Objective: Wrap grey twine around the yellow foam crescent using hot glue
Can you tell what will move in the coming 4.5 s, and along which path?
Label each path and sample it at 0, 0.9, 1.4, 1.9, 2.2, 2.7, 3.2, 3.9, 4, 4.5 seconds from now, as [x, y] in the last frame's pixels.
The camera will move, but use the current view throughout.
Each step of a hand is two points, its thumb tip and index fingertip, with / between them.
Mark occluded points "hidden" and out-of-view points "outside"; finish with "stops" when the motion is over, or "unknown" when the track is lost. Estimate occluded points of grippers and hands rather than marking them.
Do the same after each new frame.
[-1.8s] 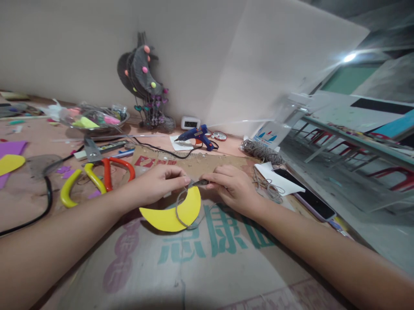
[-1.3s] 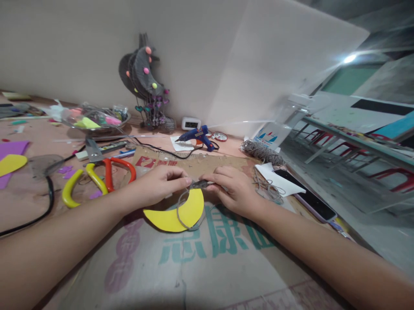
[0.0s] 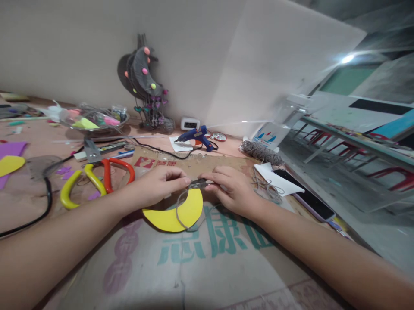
yellow foam crescent: [182, 218] [180, 218] [184, 215] [188, 213] [188, 211] [185, 213] [188, 210] [188, 195] [189, 192] [189, 197]
grey twine strand: [177, 211] [176, 212] [178, 210] [176, 206] [177, 206] [177, 208] [177, 207] [177, 190] [177, 189] [178, 192]
small metal thread snips: [201, 183] [198, 186] [210, 166] [211, 164] [205, 174] [217, 168] stops
left hand: [193, 181]/[185, 191] [192, 181]/[182, 191] [193, 178]/[185, 188] [191, 178]/[186, 187] [192, 177]/[185, 187] [191, 175]/[180, 187] [191, 176]/[180, 187] [184, 163]/[179, 175] stops
right hand: [207, 187]/[200, 178] [204, 188]/[198, 182] [213, 171]/[208, 160] [212, 170]/[206, 158] [212, 171]/[208, 155] [206, 202]/[203, 204] [211, 191]/[205, 190] [214, 171]/[211, 170] [216, 168]/[213, 166] [201, 144]/[203, 138]

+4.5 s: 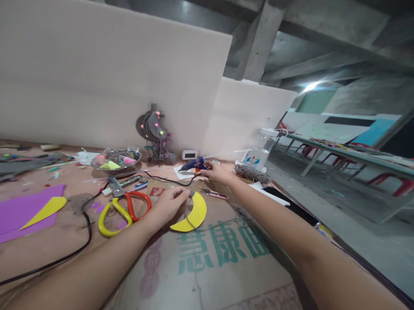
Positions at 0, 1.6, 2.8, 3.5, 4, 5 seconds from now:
blue hot glue gun: [196, 164] [214, 194] [214, 195] [214, 192] hidden [215, 191]
right hand: [200, 172]/[201, 167] [211, 201]/[216, 203] stops

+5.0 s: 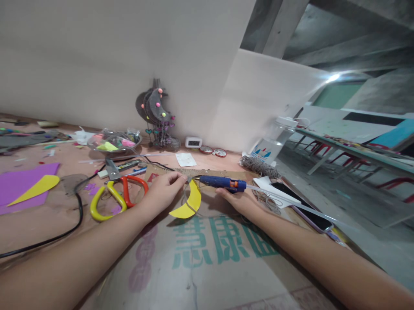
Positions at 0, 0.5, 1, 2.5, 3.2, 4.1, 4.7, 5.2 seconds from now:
yellow foam crescent: [191, 205] [192, 205] [192, 205] [192, 203] [191, 203] [193, 210] [193, 217] [194, 219]
grey twine strand: [188, 203] [185, 203] [184, 204] [196, 195] [197, 187] [195, 182] [197, 188] [198, 189]
blue hot glue gun: [220, 183] [231, 161] [204, 147] [201, 153] stops
left hand: [187, 177]/[184, 188] [187, 177]/[183, 188] [188, 177]/[185, 187] [187, 176]/[185, 186] [186, 176]/[184, 185] [190, 182]/[188, 190] [195, 188]/[190, 196] [196, 189]/[191, 198]
right hand: [216, 188]/[219, 189] [229, 168]/[223, 180] [203, 153]/[204, 153] [216, 191]/[201, 177] [206, 188]/[203, 189] [209, 180]/[207, 183] [207, 182]/[205, 184] [206, 182]/[204, 185]

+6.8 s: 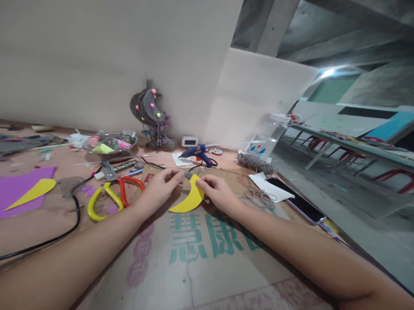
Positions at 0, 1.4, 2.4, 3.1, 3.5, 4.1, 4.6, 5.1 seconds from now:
yellow foam crescent: [193, 198] [196, 199] [197, 199] [199, 200] [197, 200] [196, 207] [196, 211] [198, 213]
grey twine strand: [189, 174] [187, 176] [188, 177] [189, 178] [188, 177] [191, 182] [191, 186] [192, 186]
left hand: [184, 174]/[185, 175] [184, 178]/[186, 174] [182, 177]/[183, 176] [184, 179]/[186, 179] [183, 177]/[187, 174] [186, 180]/[186, 185] [187, 183]/[188, 189] [189, 184]/[190, 190]
right hand: [197, 181]/[198, 189] [197, 181]/[197, 188] [198, 179]/[198, 187] [198, 180]/[198, 187] [197, 180]/[197, 188] [203, 176]/[202, 173] [197, 182]/[196, 183] [196, 182]/[195, 185]

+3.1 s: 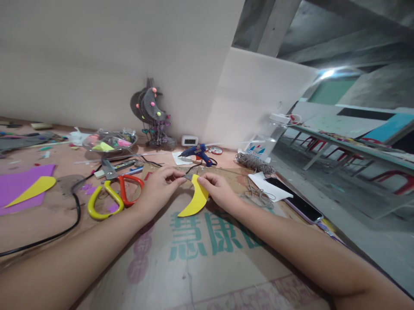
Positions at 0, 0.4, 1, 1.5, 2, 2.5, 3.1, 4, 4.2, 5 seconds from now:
yellow foam crescent: [199, 199] [197, 198] [195, 205] [196, 210] [197, 211] [194, 195] [195, 195] [195, 175] [196, 175] [203, 165]
grey twine strand: [189, 177] [188, 176] [191, 181] [191, 185] [192, 185] [185, 173] [187, 173] [183, 178] stops
left hand: [184, 178]/[186, 178] [183, 176]/[187, 173] [186, 178]/[186, 184] [188, 181]/[188, 188] [189, 183]/[190, 189] [181, 172]/[181, 178] [183, 176]/[185, 173] [180, 168]/[182, 177] [183, 171]/[181, 181] [185, 175]/[185, 175]
right hand: [198, 179]/[197, 186] [197, 179]/[197, 187] [203, 175]/[202, 172] [197, 181]/[196, 182] [196, 181]/[195, 184] [199, 177]/[199, 179] [198, 178]/[198, 184] [203, 183]/[202, 183] [203, 184]/[201, 185] [204, 174]/[206, 181]

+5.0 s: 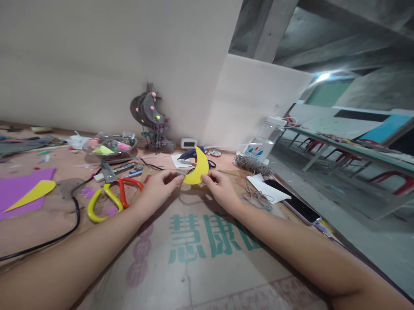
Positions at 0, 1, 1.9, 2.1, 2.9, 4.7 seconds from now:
blue hot glue gun: [191, 154] [191, 154] [191, 154] [191, 154] [191, 154] [215, 148]
left hand: [184, 177]/[184, 177] [173, 170]/[172, 178] [177, 172]/[174, 178] [172, 168]/[173, 180] [181, 174]/[180, 180] [180, 175]/[179, 182]
right hand: [203, 176]/[204, 183] [205, 173]/[207, 181] [206, 172]/[209, 180] [205, 172]/[209, 181] [204, 173]/[206, 182] [212, 156]/[210, 161]

